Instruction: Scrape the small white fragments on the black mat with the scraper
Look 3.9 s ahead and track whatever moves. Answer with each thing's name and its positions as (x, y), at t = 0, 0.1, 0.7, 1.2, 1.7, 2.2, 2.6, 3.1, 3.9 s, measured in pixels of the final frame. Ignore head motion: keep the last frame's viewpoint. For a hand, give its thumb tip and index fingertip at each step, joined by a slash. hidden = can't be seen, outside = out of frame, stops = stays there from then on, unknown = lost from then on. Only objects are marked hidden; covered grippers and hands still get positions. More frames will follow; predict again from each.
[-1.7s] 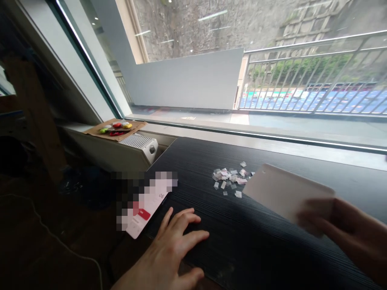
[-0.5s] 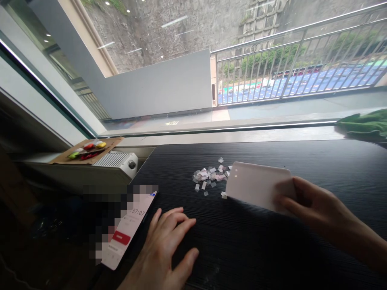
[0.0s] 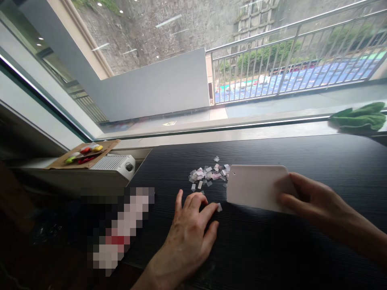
white plastic scraper: (260, 188) (263, 185) (251, 186) (259, 187) (278, 177) (272, 173) (267, 173) (262, 185) (272, 234)
left hand: (211, 220)/(220, 206) (209, 221)/(216, 205) (184, 233)/(189, 219) (183, 234)/(189, 223) (182, 235)/(188, 223) stops
right hand: (277, 194)/(281, 196) (277, 192)/(280, 193) (270, 196)/(265, 191) (277, 192)/(273, 189) (298, 183)/(294, 181) (288, 182)/(288, 179) (282, 183)/(282, 180) (281, 190)/(276, 191) (288, 216)/(266, 201)

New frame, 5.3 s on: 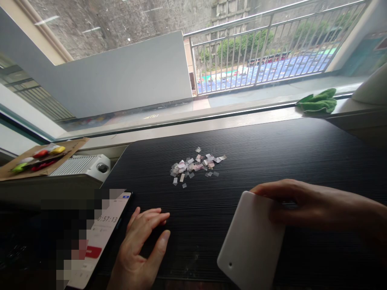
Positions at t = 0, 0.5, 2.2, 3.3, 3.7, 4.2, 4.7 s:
white plastic scraper: (253, 240) (247, 233) (222, 187) stops
left hand: (165, 233)/(168, 220) (170, 242)/(175, 221) outside/(154, 257) outside/(201, 277) outside/(224, 287) outside/(211, 273) outside/(224, 277)
right hand: (271, 217)/(245, 205) (265, 208)/(266, 216) outside unknown

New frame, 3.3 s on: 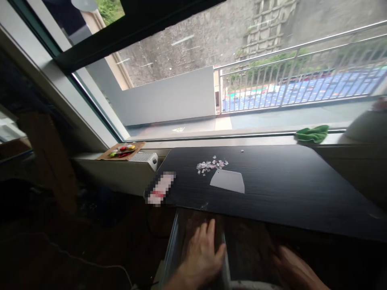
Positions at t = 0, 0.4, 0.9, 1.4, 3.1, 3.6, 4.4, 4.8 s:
white plastic scraper: (228, 180) (228, 180) (228, 180) (228, 180) (248, 149) (259, 175) (244, 185) (259, 197)
speckled white container: (260, 268) (261, 270) (252, 262) (257, 266) (240, 235) (247, 259) (242, 263) (244, 271)
left hand: (215, 246)/(209, 225) (231, 265)/(221, 231) (224, 262)/(214, 227) (224, 267)/(222, 233) unknown

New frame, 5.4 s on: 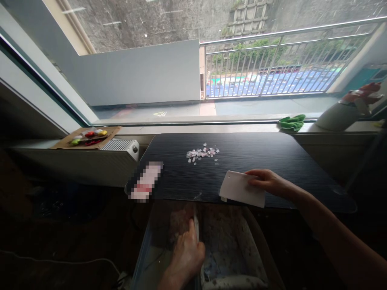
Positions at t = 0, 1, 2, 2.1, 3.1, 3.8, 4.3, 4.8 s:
white plastic scraper: (243, 188) (222, 169) (220, 182) (218, 186) (209, 191) (210, 178) (211, 160) (209, 161)
clear plastic bin: (168, 242) (168, 242) (168, 242) (168, 242) (168, 242) (166, 251) (160, 244) (177, 237)
speckled white container: (231, 246) (240, 240) (242, 242) (243, 243) (242, 241) (232, 240) (223, 236) (237, 231)
left hand: (197, 243)/(190, 220) (209, 255)/(205, 214) (215, 255)/(210, 215) (215, 255)/(209, 213) (216, 254)/(208, 215) (202, 252)/(206, 245) (194, 246)/(194, 246) (209, 256)/(209, 250)
right hand: (247, 183)/(240, 179) (229, 166)/(225, 161) (227, 177)/(221, 172) (225, 179)/(219, 175) (215, 184)/(208, 180) (216, 179)/(215, 178) (217, 162)/(215, 160) (214, 163)/(213, 163)

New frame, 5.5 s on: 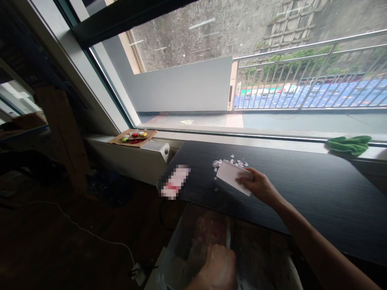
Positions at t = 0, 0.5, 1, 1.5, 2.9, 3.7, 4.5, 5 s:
white plastic scraper: (235, 177) (237, 189) (234, 195) (231, 196) (236, 166) (253, 185) (274, 199) (273, 204)
left hand: (228, 277)/(229, 268) (229, 275)/(228, 269) (230, 275)/(229, 268) (230, 269)/(228, 264) (224, 263)/(226, 260) (225, 270)/(224, 264) (213, 254)/(216, 257) (209, 250)/(212, 253)
right hand: (237, 180)/(237, 175) (242, 189)/(242, 184) (239, 195)/(238, 191) (236, 196)/(236, 192) (240, 167)/(237, 164) (260, 186)/(257, 182) (284, 198)/(281, 191) (280, 203)/(277, 196)

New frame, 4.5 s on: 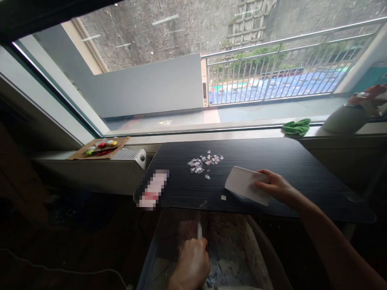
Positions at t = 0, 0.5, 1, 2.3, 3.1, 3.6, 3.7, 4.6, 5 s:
white plastic scraper: (247, 185) (247, 190) (250, 199) (227, 180) (220, 185) (214, 192) (213, 194) (212, 196) (213, 200)
left hand: (201, 252)/(205, 253) (196, 249)/(201, 250) (207, 249)/(208, 249) (226, 259)/(225, 259) (226, 261)/(225, 258) (225, 258)/(224, 256) (225, 258)/(224, 257) (225, 260)/(224, 259) (226, 262)/(225, 259)
right hand: (254, 182)/(252, 177) (251, 188)/(249, 182) (254, 194)/(250, 187) (232, 178)/(230, 172) (227, 183)/(226, 177) (220, 189)/(219, 183) (219, 192)/(218, 186) stops

